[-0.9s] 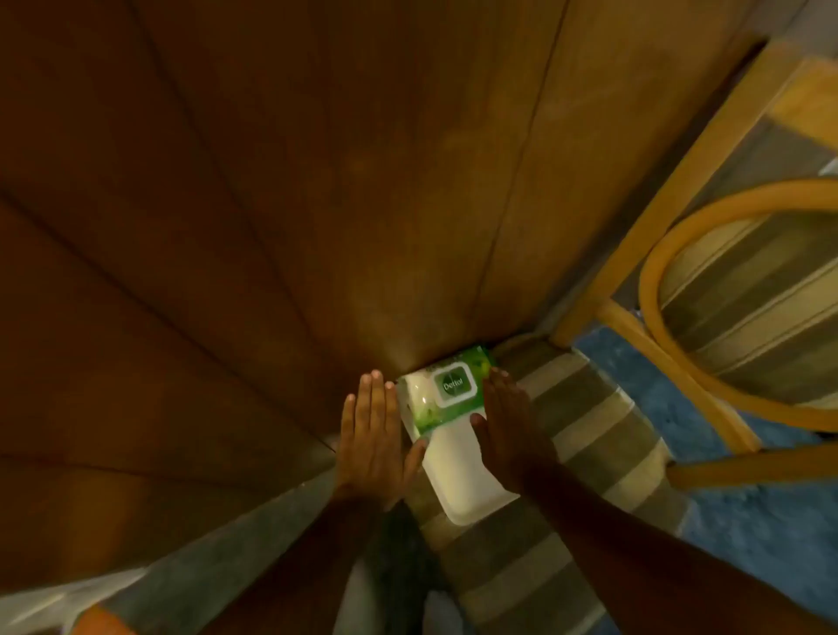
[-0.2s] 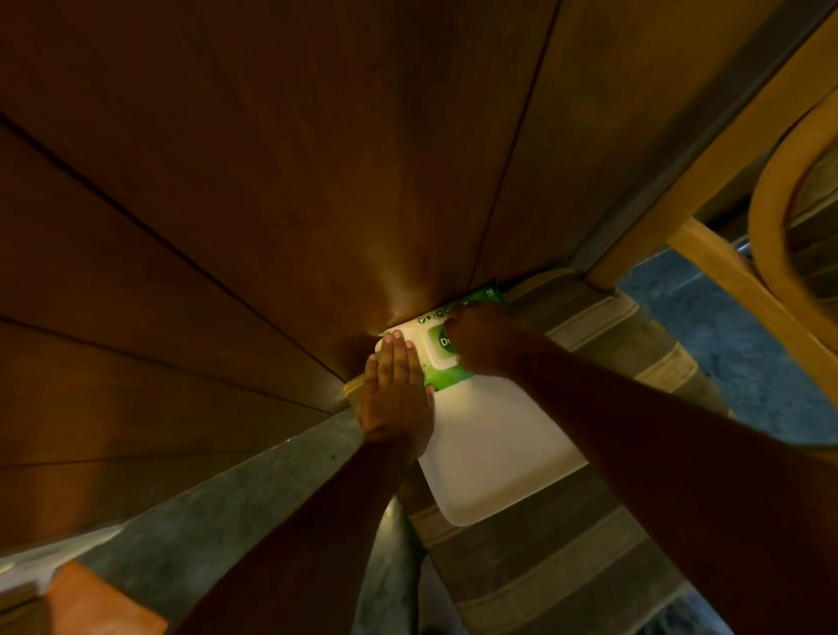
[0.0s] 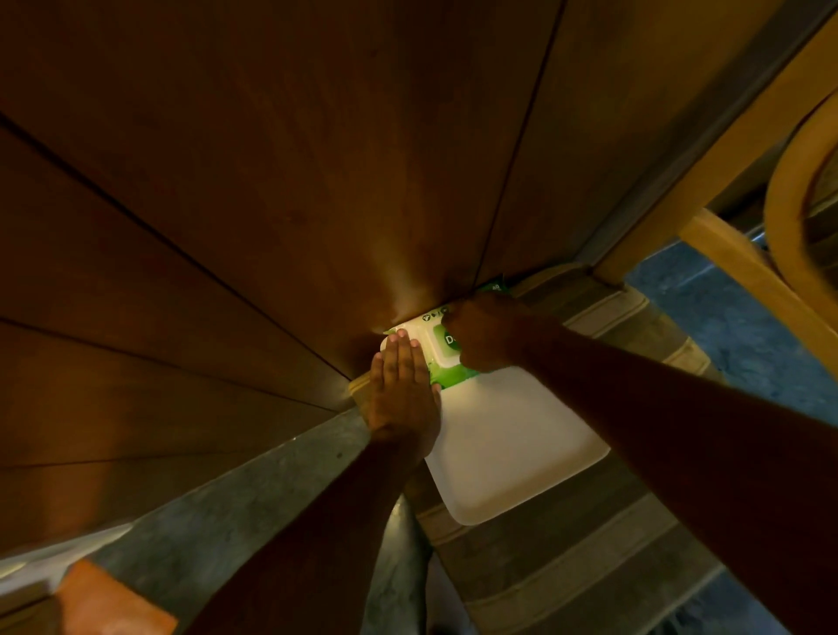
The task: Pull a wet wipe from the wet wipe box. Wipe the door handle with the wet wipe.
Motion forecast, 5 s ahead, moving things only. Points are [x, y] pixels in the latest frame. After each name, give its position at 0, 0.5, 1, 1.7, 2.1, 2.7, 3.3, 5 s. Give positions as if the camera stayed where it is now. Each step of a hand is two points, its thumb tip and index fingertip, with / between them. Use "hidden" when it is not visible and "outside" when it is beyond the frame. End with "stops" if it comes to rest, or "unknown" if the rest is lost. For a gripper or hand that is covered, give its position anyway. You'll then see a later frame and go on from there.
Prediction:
white wet wipe: hidden hidden [459, 339] [473, 415] hidden hidden hidden hidden
flip lid of the green wet wipe pack: [448, 338] [444, 324] [460, 314] stops
left hand: [435, 378]/[407, 335] [436, 380]/[407, 337] [435, 379]/[406, 337] [392, 412]/[353, 351] unknown
right hand: [465, 347]/[464, 331] [453, 323]/[457, 318] [456, 335]/[473, 327] [489, 405]/[491, 392] unknown

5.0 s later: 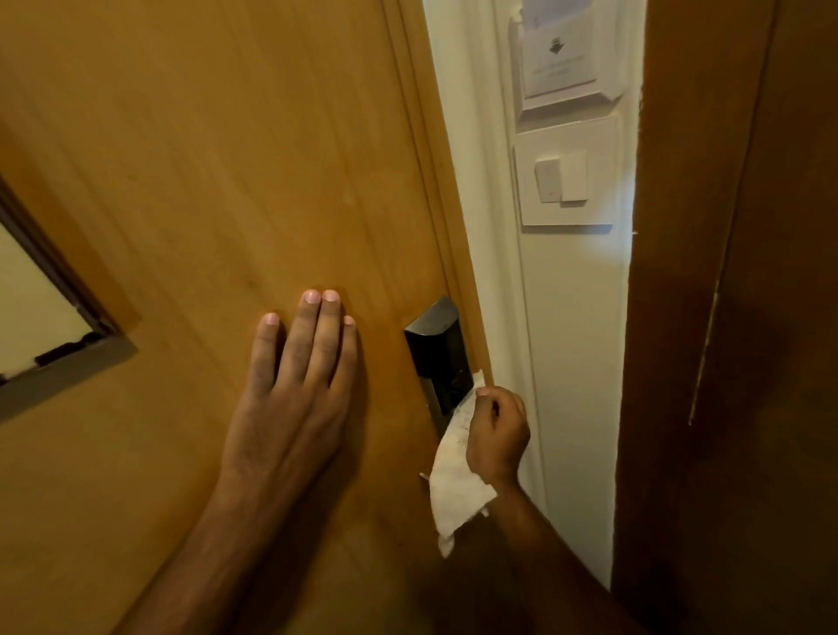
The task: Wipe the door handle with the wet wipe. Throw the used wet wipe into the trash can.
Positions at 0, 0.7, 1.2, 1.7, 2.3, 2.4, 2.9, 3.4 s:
white wet wipe: [456, 471] [411, 491] [439, 468] [468, 446] [808, 446] outside hidden hidden
right hand: [480, 403]/[476, 399] [457, 432]/[486, 406] unknown

